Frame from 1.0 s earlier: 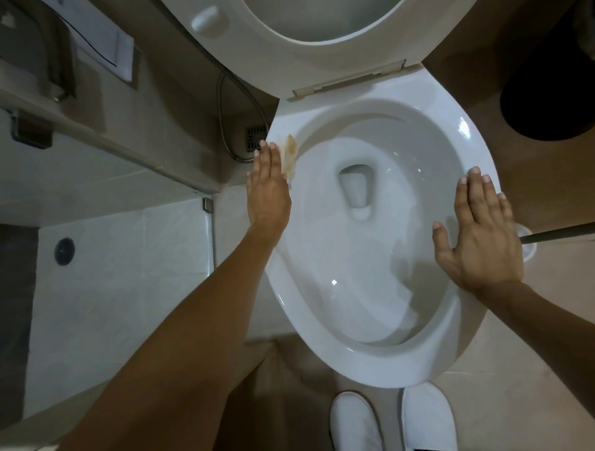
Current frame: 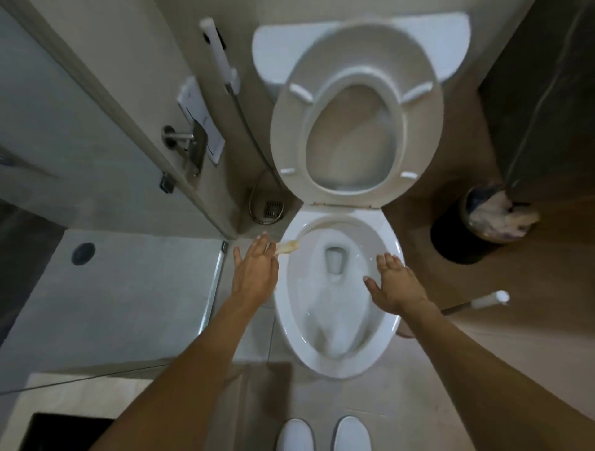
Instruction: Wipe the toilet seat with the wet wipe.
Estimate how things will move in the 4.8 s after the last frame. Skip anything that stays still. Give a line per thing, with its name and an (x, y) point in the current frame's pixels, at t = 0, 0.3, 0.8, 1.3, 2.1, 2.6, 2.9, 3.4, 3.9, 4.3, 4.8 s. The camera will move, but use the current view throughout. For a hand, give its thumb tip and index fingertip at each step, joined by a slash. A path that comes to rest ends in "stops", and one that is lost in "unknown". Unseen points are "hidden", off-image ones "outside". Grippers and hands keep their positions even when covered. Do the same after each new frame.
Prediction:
stained white wet wipe: (284, 248) (281, 232) (267, 138) outside (346, 25) (346, 60) (342, 125) (327, 254) (325, 331) (332, 355) (335, 361)
white toilet seat with lid: (356, 116) (356, 116) (356, 116) (356, 116) (350, 110) (349, 125) (354, 159) (347, 228) (342, 267) (342, 274) (342, 272)
left hand: (272, 254)/(272, 238) (263, 238)/(263, 213) (244, 140)/(247, 126) outside (330, 26)/(333, 35) (339, 77)/(334, 65) (333, 148)/(330, 119) (315, 286)/(311, 250) (317, 347)/(315, 307) (326, 366)/(327, 338) (327, 365)/(329, 345)
right hand: (367, 274)/(382, 250) (376, 253)/(393, 220) (403, 153)/(425, 117) (392, 10)/outside (375, 27)/(392, 26) (384, 69)/(395, 49) (382, 146)/(396, 110) (365, 279)/(377, 246) (352, 352)/(363, 314) (355, 368)/(360, 341) (358, 366)/(360, 345)

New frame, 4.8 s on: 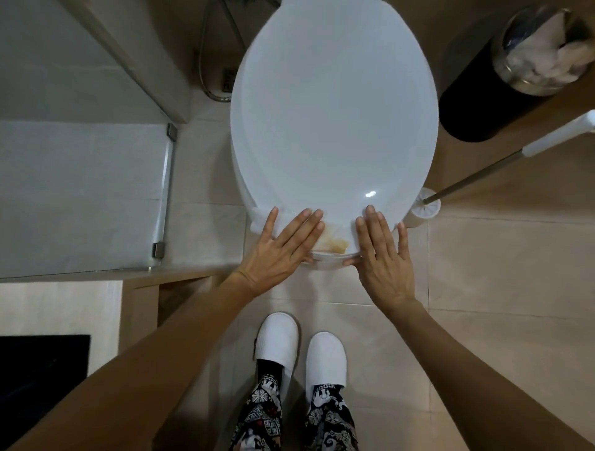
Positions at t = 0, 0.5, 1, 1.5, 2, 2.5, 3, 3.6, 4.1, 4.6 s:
stained white wet wipe: (325, 240) (327, 240) (329, 239) (325, 203) (269, 110) outside hidden outside outside outside
white toilet seat with lid: (334, 126) (333, 129) (321, 116) stops
left hand: (314, 249)/(318, 218) (311, 252)/(321, 219) (288, 236)/(320, 215) (296, 209)/(304, 190) (232, 172)/(231, 130) outside unknown
right hand: (355, 249)/(363, 214) (348, 256)/(358, 216) (355, 247)/(357, 215) (362, 222)/(367, 194) (383, 132)/(395, 71) unknown

